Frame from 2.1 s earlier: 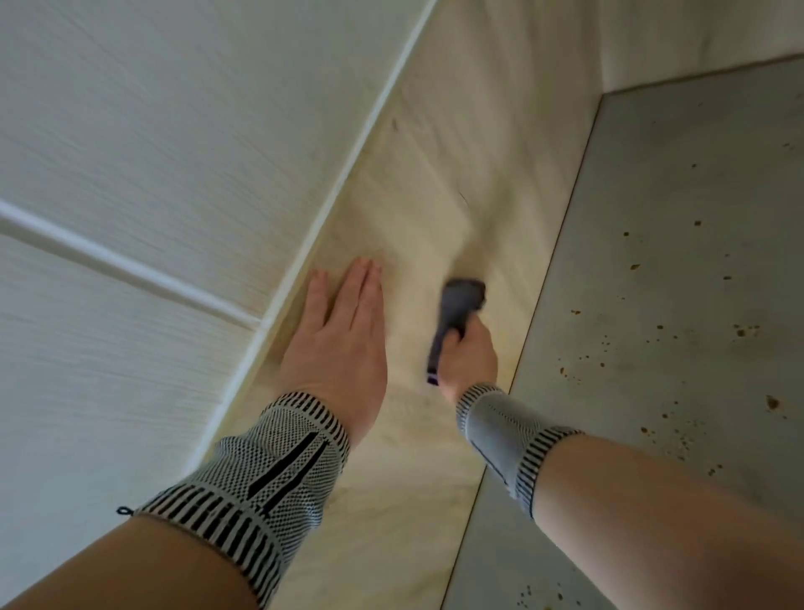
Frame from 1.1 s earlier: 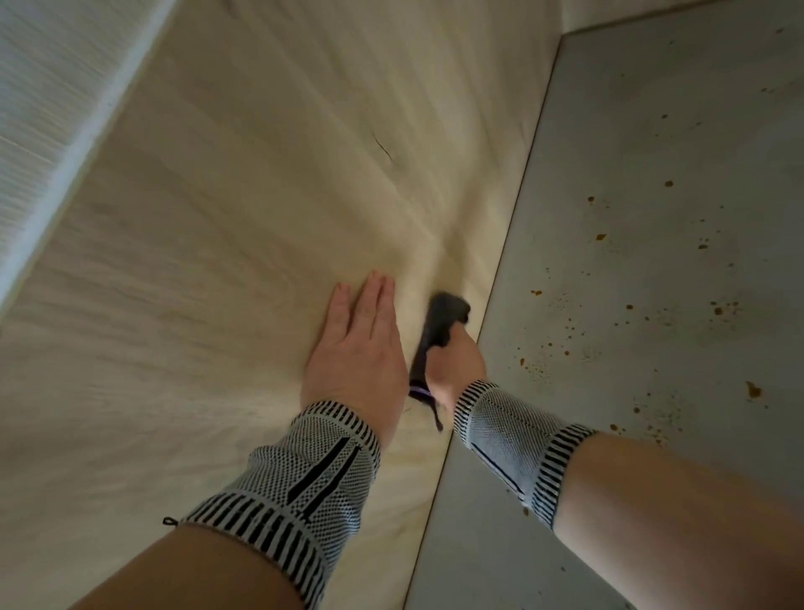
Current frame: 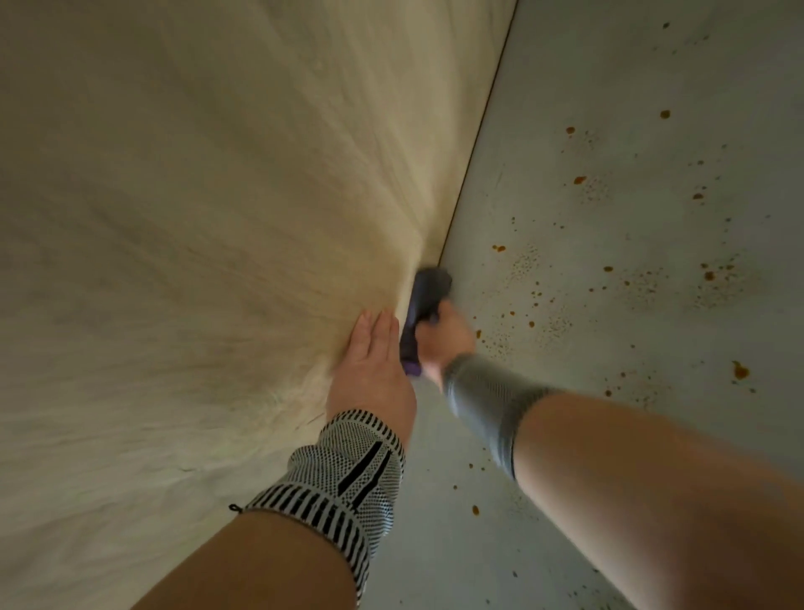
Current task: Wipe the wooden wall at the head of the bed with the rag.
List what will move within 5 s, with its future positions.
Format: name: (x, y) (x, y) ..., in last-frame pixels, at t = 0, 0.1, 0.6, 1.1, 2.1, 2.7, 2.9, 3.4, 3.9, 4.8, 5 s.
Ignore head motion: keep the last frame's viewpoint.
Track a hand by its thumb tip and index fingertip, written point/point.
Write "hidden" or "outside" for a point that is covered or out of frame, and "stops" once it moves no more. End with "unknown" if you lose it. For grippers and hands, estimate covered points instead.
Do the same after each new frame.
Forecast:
dark gray rag with purple trim: (422, 309) (414, 365) (398, 403) (321, 341) hidden hidden hidden hidden hidden hidden hidden
left hand: (410, 381)/(404, 326) (411, 393)/(406, 334) (390, 458)/(377, 419) (275, 468)/(283, 347) unknown
right hand: (430, 326)/(424, 318) (401, 392)/(400, 377) (381, 441)/(385, 416) (325, 376)/(326, 340) unknown

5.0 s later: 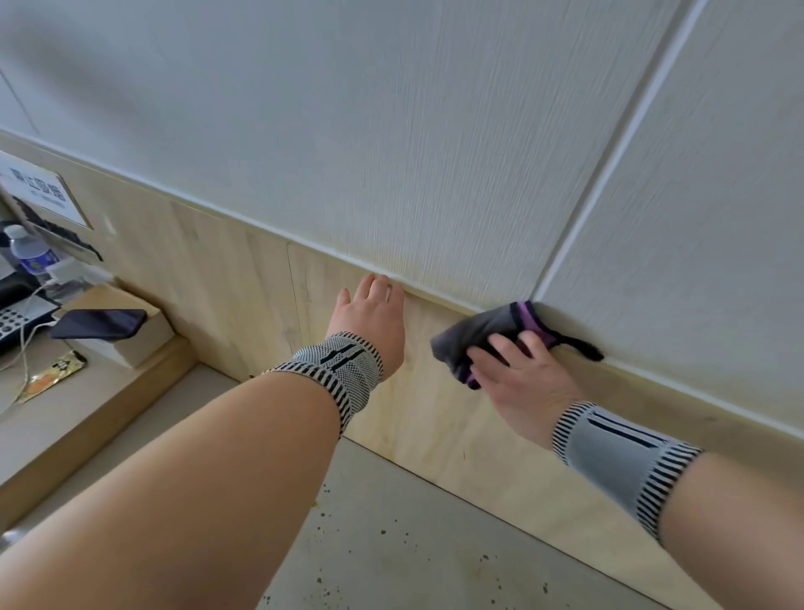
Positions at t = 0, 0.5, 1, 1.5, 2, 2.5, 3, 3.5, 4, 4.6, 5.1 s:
dark gray rag with purple trim: (486, 336) (502, 352) (421, 333) (415, 360) (464, 382) (504, 385) (486, 398) (461, 394) (451, 402) (482, 428) (472, 424)
left hand: (382, 332)/(391, 273) (378, 331)/(392, 274) (401, 362)/(405, 362) (394, 357)/(369, 358) (440, 382)/(424, 383) (509, 388)/(462, 363) (492, 405)/(456, 390) (476, 408)/(435, 393) (460, 409)/(436, 413) (505, 442)/(470, 437) (497, 439)/(457, 429)
right hand: (506, 397)/(484, 366) (550, 413)/(523, 385) (457, 377)/(432, 361) (496, 348)/(465, 319) (492, 344)/(468, 318) (483, 350)/(465, 316) (490, 346)/(466, 318) (489, 346)/(467, 318) (496, 354)/(452, 313) (490, 343)/(464, 314) (490, 370)/(468, 337)

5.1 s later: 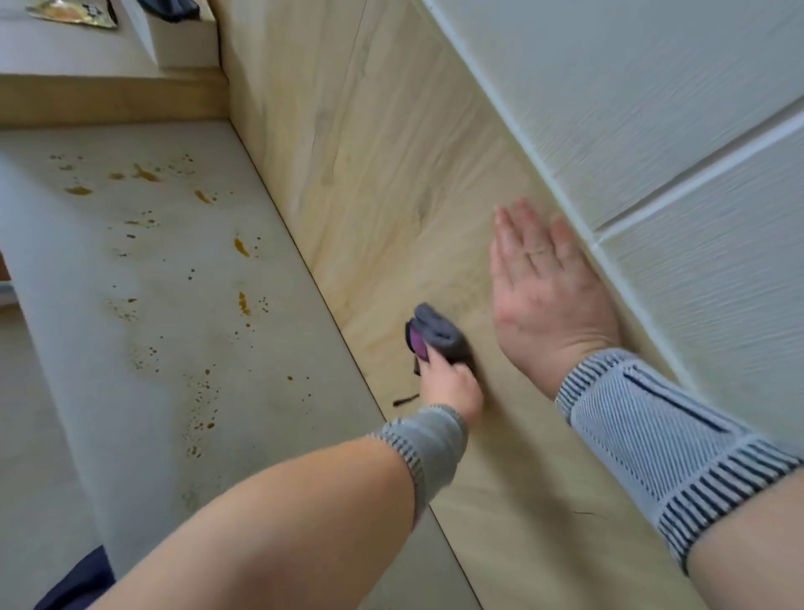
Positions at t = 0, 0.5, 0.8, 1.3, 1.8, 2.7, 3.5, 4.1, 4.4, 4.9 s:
dark gray rag with purple trim: (438, 338) (413, 344) (394, 331) (360, 356) (412, 336) (443, 137) (451, 254) (424, 225) (438, 271) (449, 298)
left hand: (452, 367)/(420, 333) (428, 368)/(403, 329) (410, 348)/(388, 312) (368, 376)/(352, 354) (423, 358)/(395, 321) (447, 182)/(434, 106) (465, 293)/(434, 225) (445, 263)/(398, 201) (457, 311)/(416, 248) (470, 342)/(429, 274)
right hand: (510, 270)/(511, 224) (456, 294)/(465, 266) (431, 321)/(440, 290) (399, 348)/(403, 320) (469, 313)/(474, 287) (503, 207)/(507, 140) (498, 204)/(495, 119) (492, 200)/(496, 117) (491, 197)/(500, 112) (488, 201)/(494, 116)

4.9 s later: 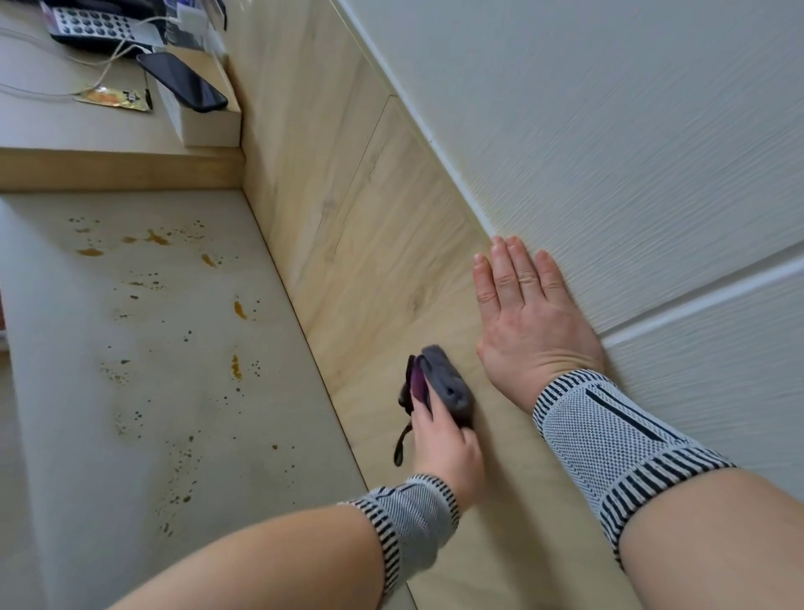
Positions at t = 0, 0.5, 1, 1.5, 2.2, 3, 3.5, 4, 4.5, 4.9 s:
dark gray rag with purple trim: (438, 385) (423, 363) (395, 362) (369, 361) (354, 395) (330, 381) (335, 387) (358, 366) (389, 296) (389, 236)
left hand: (458, 430)/(420, 361) (438, 399)/(404, 336) (417, 392)/(379, 335) (388, 386)/(359, 341) (380, 415)/(355, 379) (339, 406)/(325, 388) (344, 406)/(335, 392) (371, 392)/(356, 357) (399, 324)/(385, 266) (410, 262)/(396, 213)
right hand: (476, 308)/(481, 243) (455, 327)/(457, 275) (422, 347)/(435, 320) (397, 361)/(409, 338) (344, 371)/(344, 332) (335, 372)/(342, 339) (340, 368)/(348, 340) (366, 353)/(375, 319) (429, 234)/(437, 203) (430, 219)/(436, 187)

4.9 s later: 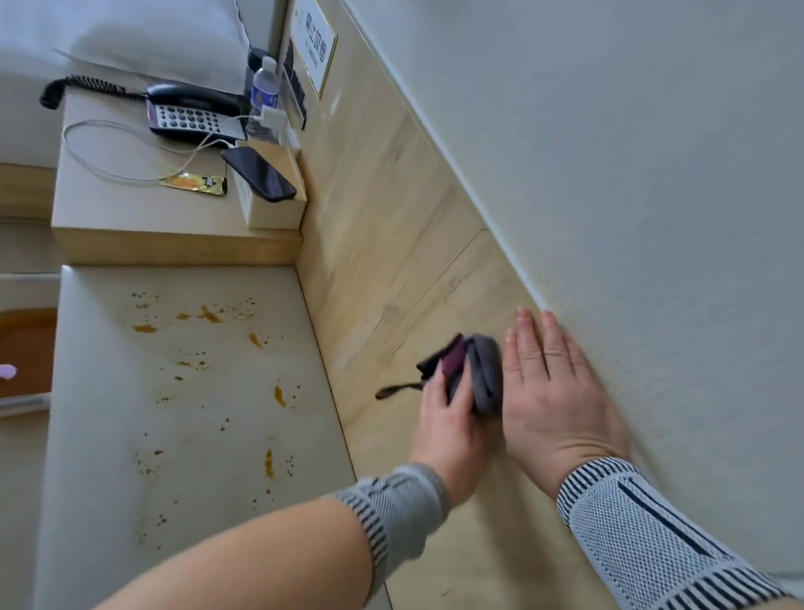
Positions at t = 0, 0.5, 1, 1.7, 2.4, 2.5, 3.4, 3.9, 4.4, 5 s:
dark gray rag with purple trim: (469, 371) (479, 336) (461, 341) (425, 289) (444, 377) (434, 346) (414, 363) (394, 358) (378, 366) (358, 364)
left hand: (494, 406)/(477, 344) (508, 377)/(493, 315) (463, 369)/(459, 308) (431, 323)/(413, 272) (450, 408)/(431, 356) (442, 374)/(426, 326) (420, 389)/(400, 341) (410, 379)/(388, 336) (389, 392)/(371, 351) (366, 389)/(354, 367)
right hand: (525, 369)/(526, 327) (527, 356)/(528, 326) (527, 359)/(527, 321) (509, 328)/(505, 296) (493, 344)/(501, 283) (494, 334)/(506, 289) (474, 352)/(479, 319) (419, 357)/(431, 338) (399, 371)/(411, 352) (386, 390)/(396, 375)

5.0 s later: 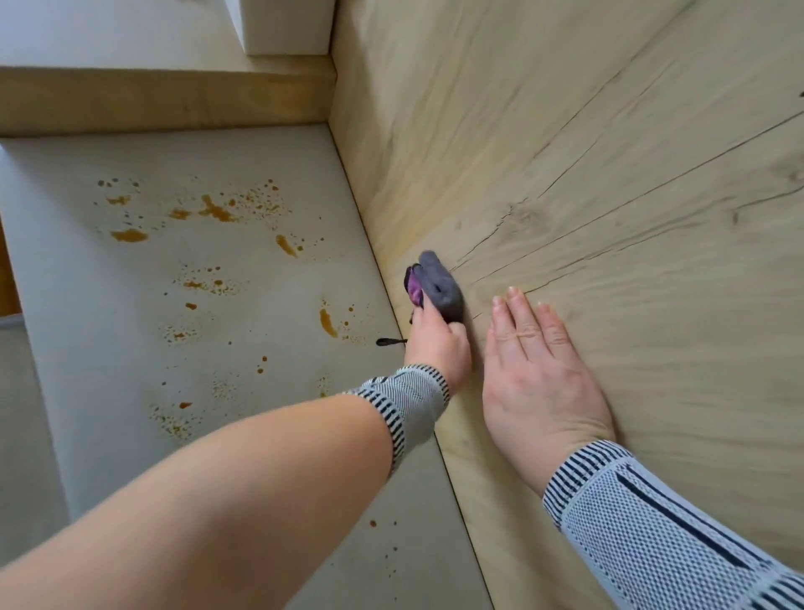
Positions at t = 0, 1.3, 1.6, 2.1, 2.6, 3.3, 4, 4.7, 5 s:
dark gray rag with purple trim: (435, 287) (382, 288) (402, 344) (390, 316) (389, 316) (471, 195) outside outside outside
left hand: (449, 328)/(428, 289) (344, 328)/(355, 287) (340, 332)/(355, 289) (339, 330)/(354, 287) (338, 330)/(354, 287) (446, 287)/(447, 211) (569, 213)/(600, 82) outside outside/(621, 12)
right hand: (502, 359)/(509, 323) (364, 316)/(366, 291) (389, 380)/(393, 362) (380, 344)/(379, 319) (388, 355)/(387, 333) (447, 233)/(440, 184) outside outside outside

